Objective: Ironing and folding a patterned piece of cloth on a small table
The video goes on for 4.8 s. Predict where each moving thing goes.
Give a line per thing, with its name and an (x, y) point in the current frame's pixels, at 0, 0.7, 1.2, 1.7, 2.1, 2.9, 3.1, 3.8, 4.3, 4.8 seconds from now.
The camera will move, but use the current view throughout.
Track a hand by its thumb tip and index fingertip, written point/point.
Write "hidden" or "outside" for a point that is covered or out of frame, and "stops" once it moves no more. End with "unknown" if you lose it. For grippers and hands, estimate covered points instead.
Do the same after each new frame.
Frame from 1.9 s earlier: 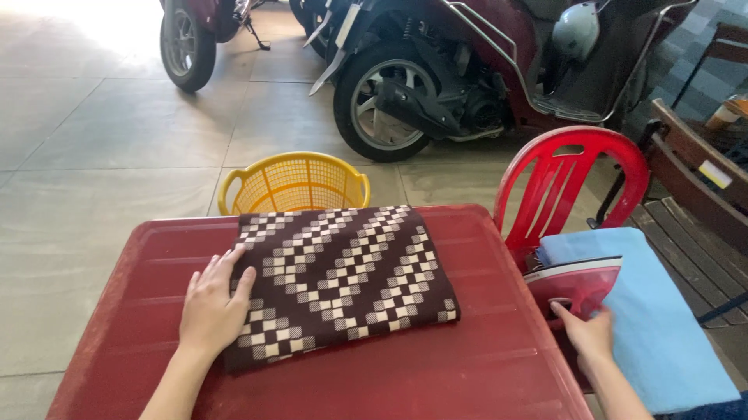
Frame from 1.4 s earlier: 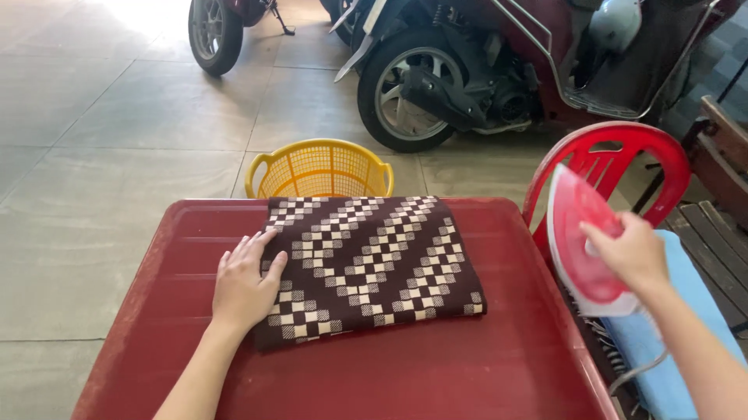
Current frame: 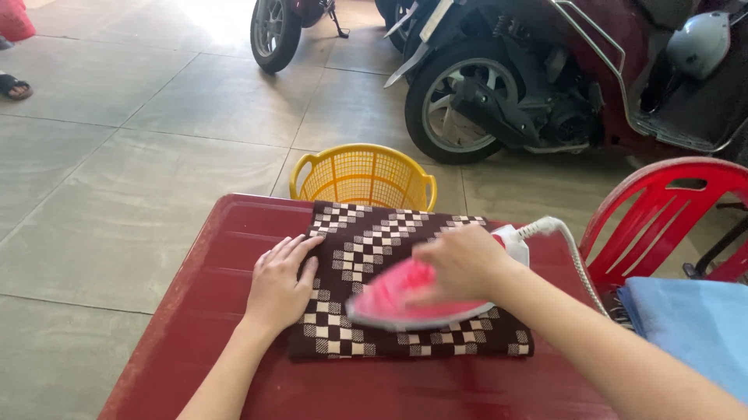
pink and white iron: (438, 286) (407, 251) (388, 253) (389, 280) (390, 283) (386, 285) (387, 275) (385, 285) stops
left hand: (315, 260)/(322, 240) (287, 250)/(295, 234) (312, 223)/(312, 216) (310, 232)/(314, 226) (310, 231)/(313, 226) (311, 231)/(312, 228) (310, 231)/(311, 226) (316, 227)/(311, 230) (313, 226)/(309, 229) (309, 230)/(310, 227)
right hand: (406, 309)/(435, 271) (348, 243)/(397, 236) (336, 268)/(383, 244) (354, 310)/(390, 271) (346, 306)/(389, 272) (345, 312)/(387, 277) (336, 279)/(386, 262) (343, 279)/(382, 290) (350, 273)/(384, 294) (357, 275)/(383, 282)

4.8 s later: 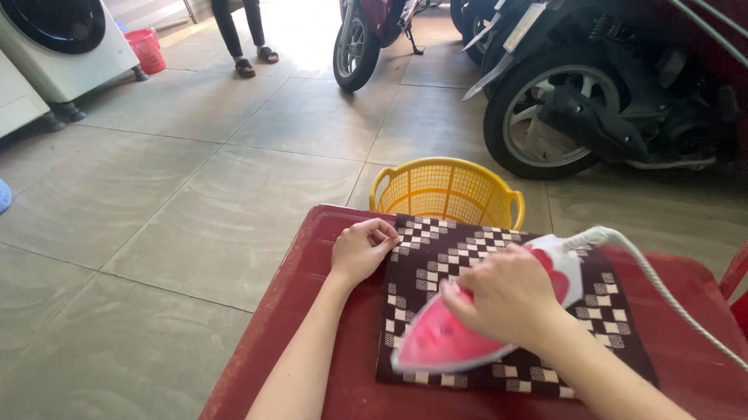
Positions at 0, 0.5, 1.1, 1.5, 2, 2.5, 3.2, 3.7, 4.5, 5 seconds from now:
pink and white iron: (485, 309) (495, 326) (604, 307) (636, 374) (640, 361) (617, 291) outside outside outside outside
left hand: (395, 243)/(395, 240) (395, 243)/(397, 239) (397, 245)/(397, 240) (401, 239)/(395, 244) (410, 235)/(402, 232) (423, 276)/(416, 245) (404, 240)/(396, 235) (406, 241)/(400, 238) (414, 261)/(410, 235) (419, 267)/(416, 234)
right hand: (447, 293)/(474, 303) (455, 311)/(488, 317) (552, 268)/(584, 292) (580, 332)/(642, 378) (554, 292)/(638, 339) (564, 233)/(591, 271) outside outside (681, 287)/(679, 291) (591, 261)/(606, 264)

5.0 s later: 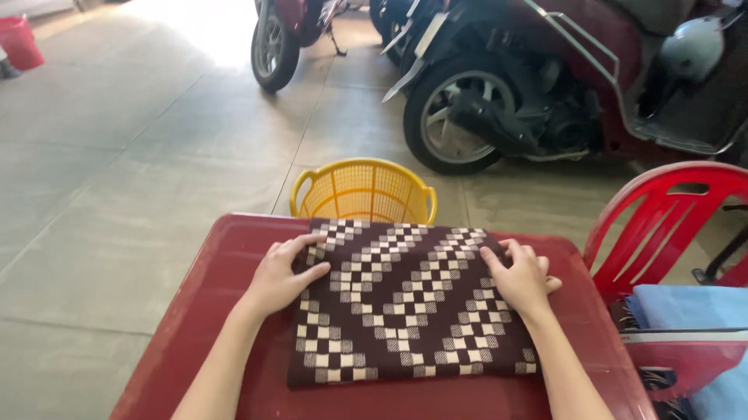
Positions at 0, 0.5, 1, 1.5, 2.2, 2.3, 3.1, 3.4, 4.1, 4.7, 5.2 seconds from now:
brown and cream checkered cloth: (408, 299) (407, 298) (417, 299) (417, 245) (416, 298) (415, 298) (414, 296) (413, 302) stops
left hand: (328, 269)/(326, 237) (332, 260)/(332, 233) (321, 268)/(330, 221) (299, 230)/(295, 213) (316, 240)/(310, 231) (320, 240)/(315, 233) (318, 235)/(312, 234) (397, 276)/(396, 244) (347, 290)/(321, 250) (344, 291)/(325, 255) (318, 278)/(319, 263)
right hand: (484, 248)/(498, 249) (485, 258)/(497, 225) (525, 269)/(507, 233) (558, 226)/(546, 202) (493, 249)/(506, 240) (477, 250)/(493, 242) (501, 246)/(514, 229) (398, 282)/(400, 255) (443, 278)/(485, 243) (702, 381)/outside (668, 321)/(696, 320)

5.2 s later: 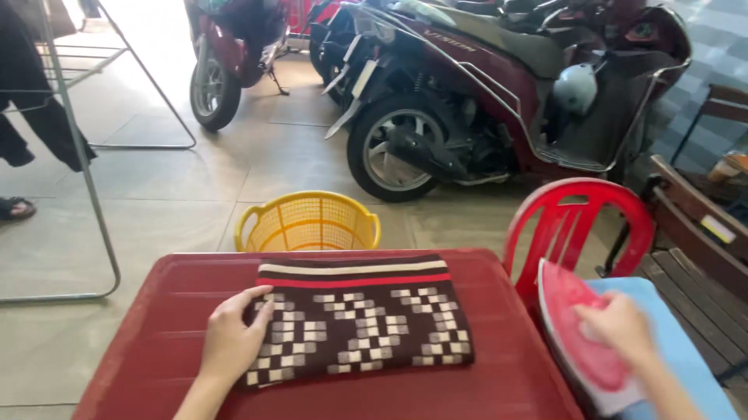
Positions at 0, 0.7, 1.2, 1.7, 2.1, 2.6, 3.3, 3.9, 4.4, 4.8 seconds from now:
pink and white iron: (588, 338) (390, 301) (373, 308) (361, 297) (351, 287) (350, 281) (345, 282) (357, 307) (344, 321) (341, 323)
left hand: (270, 304)/(270, 290) (270, 307)/(275, 292) (267, 305)/(273, 292) (263, 303)/(262, 287) (259, 304)/(255, 286) (255, 304)/(251, 283) (253, 303)/(252, 278) (254, 302)/(260, 274) (255, 303)/(262, 282) (256, 304)/(262, 283)
right hand: (575, 310)/(595, 307) (340, 302)/(390, 293) (333, 334)/(366, 300) (311, 312)/(355, 283) (292, 281)/(346, 276) (285, 269)/(341, 267) (284, 281)/(337, 268) (296, 307)/(348, 293) (296, 354)/(336, 312) (291, 351)/(332, 314)

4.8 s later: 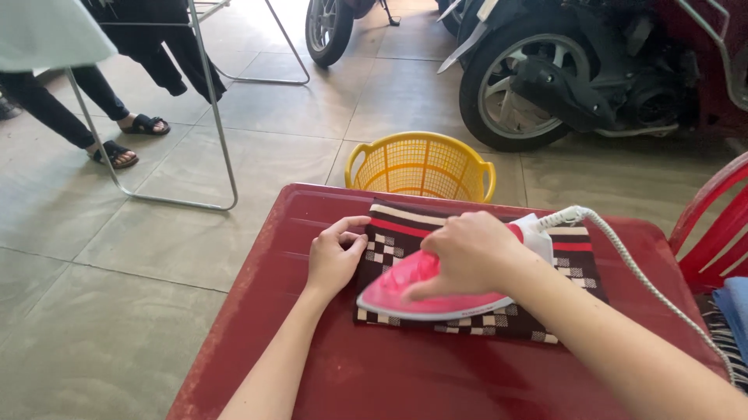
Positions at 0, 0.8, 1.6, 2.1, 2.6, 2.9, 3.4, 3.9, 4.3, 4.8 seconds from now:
pink and white iron: (453, 276) (452, 273) (613, 271) (585, 260) (624, 353) outside outside outside outside outside
left hand: (364, 240)/(371, 221) (363, 239)/(370, 223) (400, 259)/(390, 223) (400, 258)/(389, 224) (398, 260)/(387, 226) (394, 261)/(385, 226) (376, 233)/(366, 218) (375, 239)/(368, 235) (422, 270)/(432, 277) (440, 345)/(417, 327)
right hand: (400, 294)/(442, 264) (402, 294)/(443, 257) (534, 233)/(596, 246) (501, 237)/(568, 249) (546, 374)/(606, 341) (734, 293)/outside outside (724, 378)/(740, 391) (739, 325)/outside (544, 322)/(530, 310)

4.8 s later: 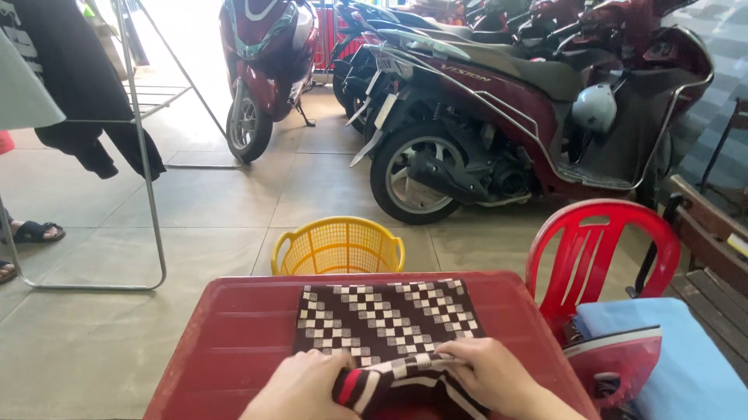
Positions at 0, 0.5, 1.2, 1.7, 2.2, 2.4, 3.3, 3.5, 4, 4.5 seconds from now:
brown and cream checkered cloth: (388, 338) (372, 180) (334, 109) (360, 243) (363, 361) stops
pink and white iron: (610, 366) (610, 366) (610, 366) (610, 366) (610, 366) (610, 366) (610, 366) (610, 366) (613, 367) (577, 324)
left hand: (365, 400)/(345, 390) (287, 113)/(289, 116) (271, 16)/outside (282, 194)/(280, 201) (294, 392)/(295, 396) (321, 324)/(323, 306) (319, 336)/(303, 304) (315, 337)/(297, 308) stops
right hand: (448, 363)/(437, 355) (441, 130)/(444, 134) (407, 6)/outside (447, 215)/(455, 227) (466, 327)/(493, 322) (413, 320)/(417, 304) (417, 384)/(429, 339) (475, 392)/(493, 352) (602, 379)/(626, 381) (574, 313)/(596, 314)

